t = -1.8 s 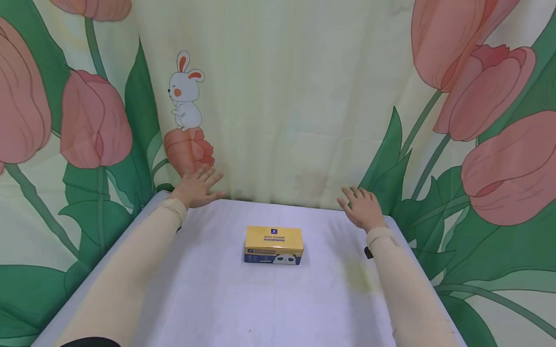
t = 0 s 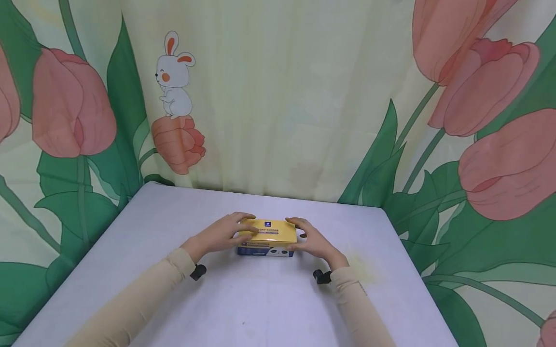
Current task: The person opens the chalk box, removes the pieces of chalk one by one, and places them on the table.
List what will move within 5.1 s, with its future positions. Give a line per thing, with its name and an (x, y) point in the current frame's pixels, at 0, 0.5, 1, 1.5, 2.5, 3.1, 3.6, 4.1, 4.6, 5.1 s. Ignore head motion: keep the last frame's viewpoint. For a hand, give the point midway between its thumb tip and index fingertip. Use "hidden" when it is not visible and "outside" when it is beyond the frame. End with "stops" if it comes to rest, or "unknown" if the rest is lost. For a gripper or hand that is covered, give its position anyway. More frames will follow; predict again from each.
left hand: (257, 237) (259, 232) (260, 235) (263, 233) (267, 231) (257, 205) (256, 204) (255, 217) (254, 222) (256, 222)
right hand: (287, 232) (289, 233) (290, 234) (289, 234) (290, 234) (290, 235) (290, 236) (290, 236) (289, 235) (297, 224)

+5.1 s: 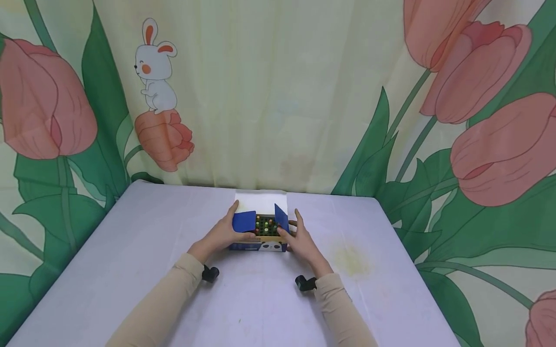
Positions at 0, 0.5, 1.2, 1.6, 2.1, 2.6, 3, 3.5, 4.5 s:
left hand: (248, 218) (250, 219) (247, 217) (234, 206) (225, 216) (245, 218) (245, 220) (247, 217) (252, 220)
right hand: (290, 219) (304, 213) (289, 225) (287, 226) (288, 228) (287, 231) stops

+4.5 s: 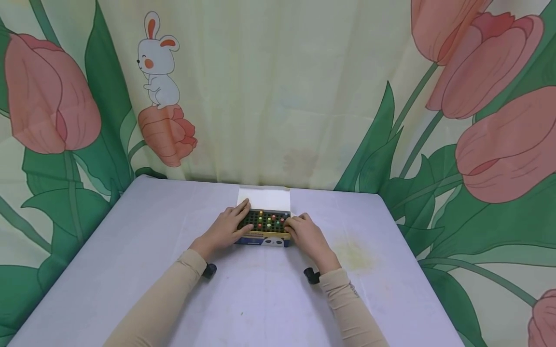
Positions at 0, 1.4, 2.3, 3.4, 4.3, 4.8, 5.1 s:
yellow chalk stick: hidden (287, 226) (288, 223) (306, 216) (327, 228) (340, 233) (345, 233)
right hand: (287, 229) (289, 222) (293, 215) (318, 209) (335, 221) (347, 226) (348, 229)

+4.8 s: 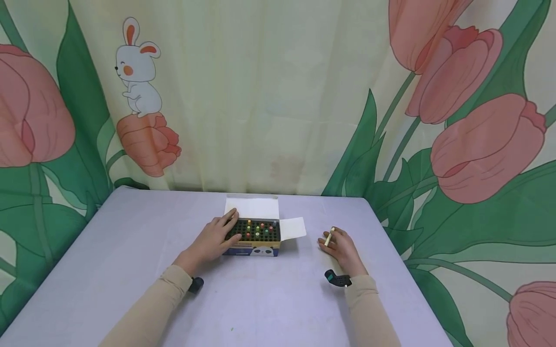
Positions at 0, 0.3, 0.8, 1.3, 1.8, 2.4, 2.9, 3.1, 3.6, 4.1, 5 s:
right hand: (336, 230) (336, 233) (331, 237) (331, 240) (333, 240) (333, 239) (329, 220) (322, 213) (288, 217) (278, 226) (274, 226)

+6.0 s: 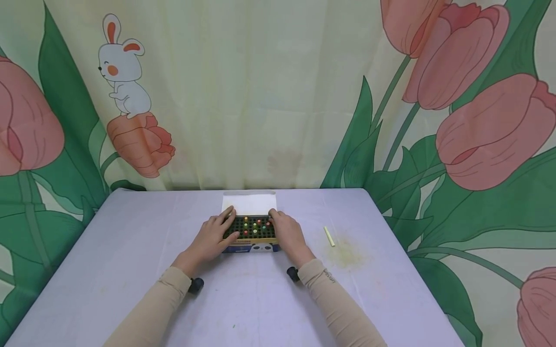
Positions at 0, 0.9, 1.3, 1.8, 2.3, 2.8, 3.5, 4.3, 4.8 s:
blue chalk stick: hidden hidden hidden hidden hidden hidden (273, 213) (288, 207) (309, 204)
right hand: (272, 219) (272, 217) (272, 216) (273, 215) (271, 216) (273, 215) (276, 212) (294, 204) (316, 198)

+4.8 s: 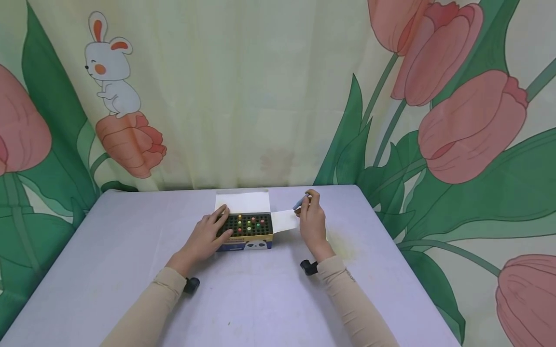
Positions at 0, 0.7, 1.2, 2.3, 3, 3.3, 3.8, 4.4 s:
blue chalk stick: (301, 201) (309, 207) (313, 219) (316, 224) (320, 227) (321, 227) (321, 226) hidden
right hand: (308, 195) (315, 201) (315, 211) (318, 223) (322, 228) (322, 228) (322, 227) (312, 213)

